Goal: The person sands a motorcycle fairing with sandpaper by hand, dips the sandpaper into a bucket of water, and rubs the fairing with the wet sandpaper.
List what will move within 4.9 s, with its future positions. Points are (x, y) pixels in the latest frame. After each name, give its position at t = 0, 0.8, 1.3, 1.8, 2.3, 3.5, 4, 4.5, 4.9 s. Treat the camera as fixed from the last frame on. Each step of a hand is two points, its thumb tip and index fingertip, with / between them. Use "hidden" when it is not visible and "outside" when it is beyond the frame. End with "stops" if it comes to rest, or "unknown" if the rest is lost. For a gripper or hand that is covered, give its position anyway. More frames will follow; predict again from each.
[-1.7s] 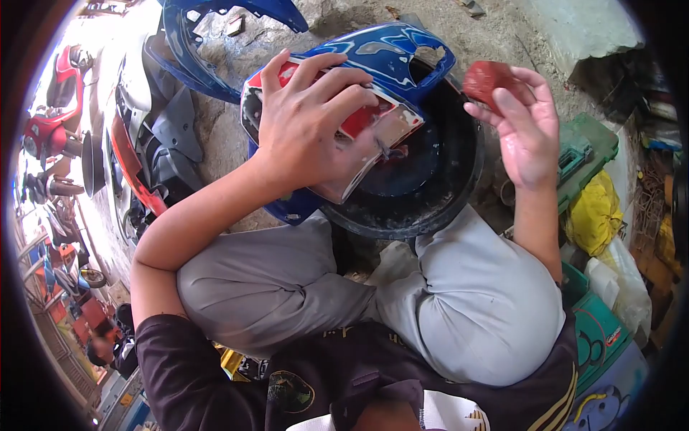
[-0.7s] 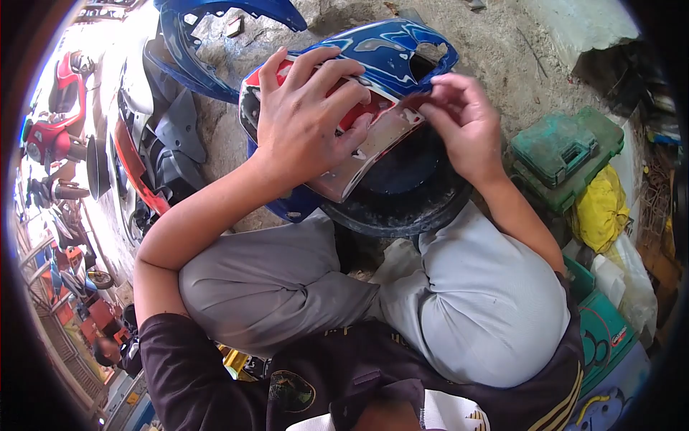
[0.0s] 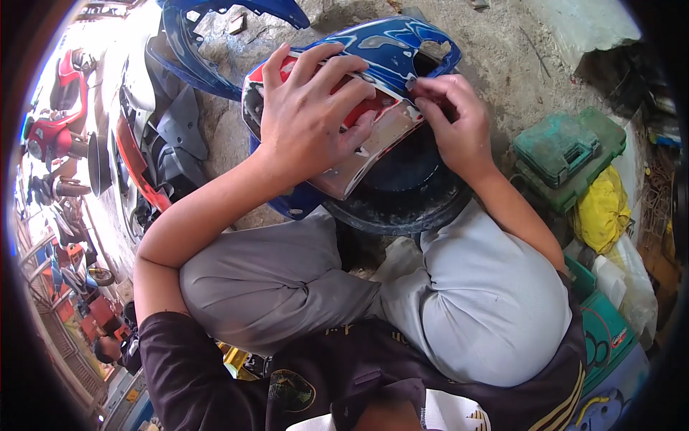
reddish-brown sandpaper: (415, 86) (405, 116) (416, 108) (405, 108) hidden (410, 117) (415, 101) (398, 112) (408, 106)
left hand: (363, 112)/(363, 95) (375, 130)/(384, 82) (379, 130)/(385, 82) (373, 130)/(380, 81) (373, 134)/(378, 85) (370, 130)/(373, 77) (370, 136)/(374, 81) stops
right hand: (419, 100)/(419, 80) (416, 123)/(411, 115) (419, 117)/(415, 108) (416, 116)/(407, 104) (417, 115)/(410, 104) (418, 121)/(411, 114) (415, 111)/(410, 103) (408, 118)/(406, 108) (413, 113)/(412, 103)

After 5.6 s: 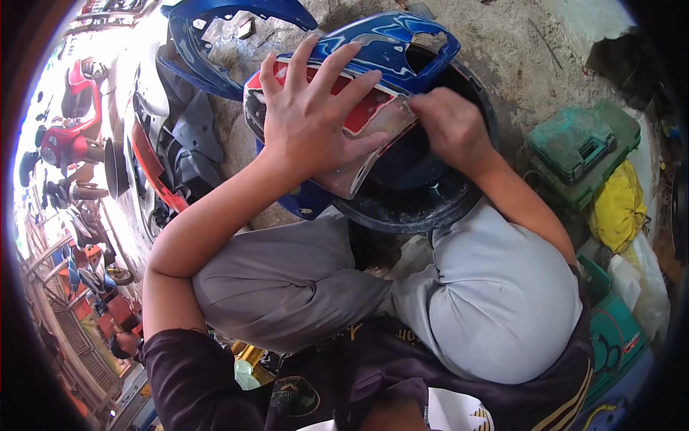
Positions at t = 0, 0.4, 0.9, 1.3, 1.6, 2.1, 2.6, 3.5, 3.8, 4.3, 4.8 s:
reddish-brown sandpaper: (411, 105) (410, 106) (402, 111) (417, 112) (419, 110) (425, 108) (430, 105) (432, 108) (425, 103) (420, 112) (412, 107)
right hand: (417, 112)/(410, 103) (418, 123)/(408, 108) (418, 114)/(411, 106) (418, 116)/(396, 86) (421, 120)/(393, 94) (421, 118)/(396, 93) (435, 114)/(426, 83) (432, 100)/(437, 86) (422, 113)/(421, 90) (420, 127)/(413, 113) (418, 120)/(408, 109)

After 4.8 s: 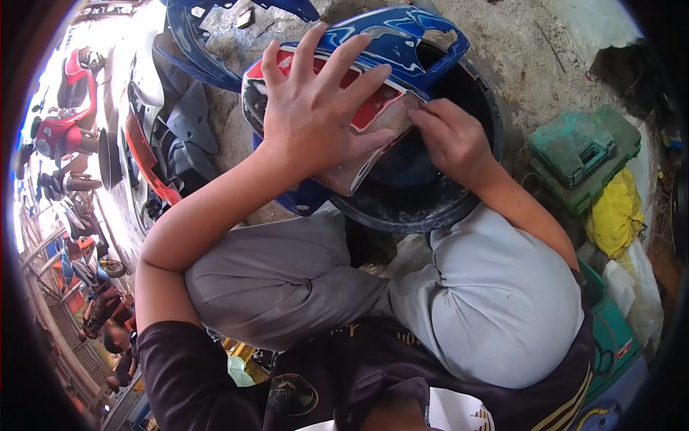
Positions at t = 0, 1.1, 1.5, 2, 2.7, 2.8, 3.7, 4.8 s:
reddish-brown sandpaper: (418, 105) (416, 97) (411, 107) (415, 98) (423, 88) (413, 105) (416, 101) (417, 95)

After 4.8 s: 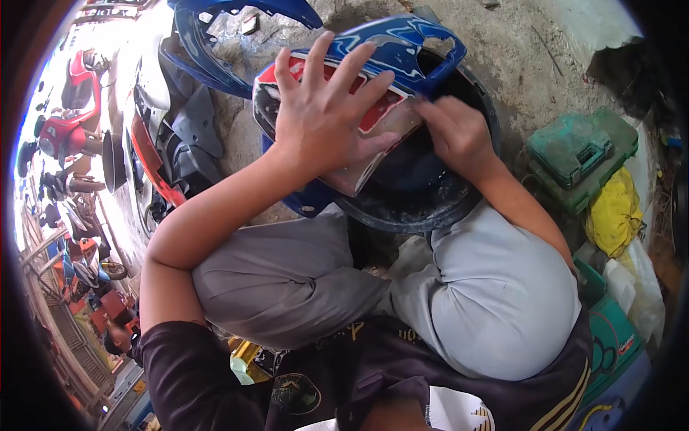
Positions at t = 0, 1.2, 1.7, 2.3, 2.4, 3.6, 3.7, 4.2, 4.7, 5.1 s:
reddish-brown sandpaper: (418, 99) (423, 113) (413, 92) (416, 95) (419, 108) (416, 90) (419, 104) (413, 91) (414, 89) (420, 103)

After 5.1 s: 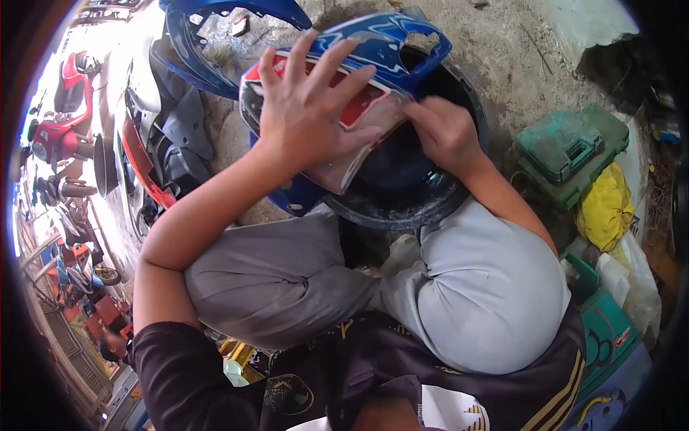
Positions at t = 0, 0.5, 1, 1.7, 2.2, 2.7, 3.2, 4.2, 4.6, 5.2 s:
reddish-brown sandpaper: (407, 101) (402, 88) (404, 91) (408, 98) (401, 89) (407, 98) (411, 105) (410, 98) (412, 97) (402, 109)

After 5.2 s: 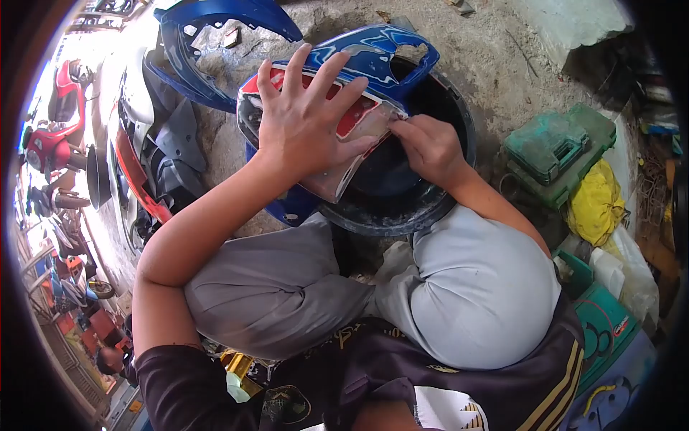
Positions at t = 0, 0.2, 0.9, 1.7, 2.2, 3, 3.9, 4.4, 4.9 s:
reddish-brown sandpaper: (393, 119) (389, 119) (390, 115) (399, 108) (393, 117) (399, 113) (394, 117) (393, 118) (398, 104)

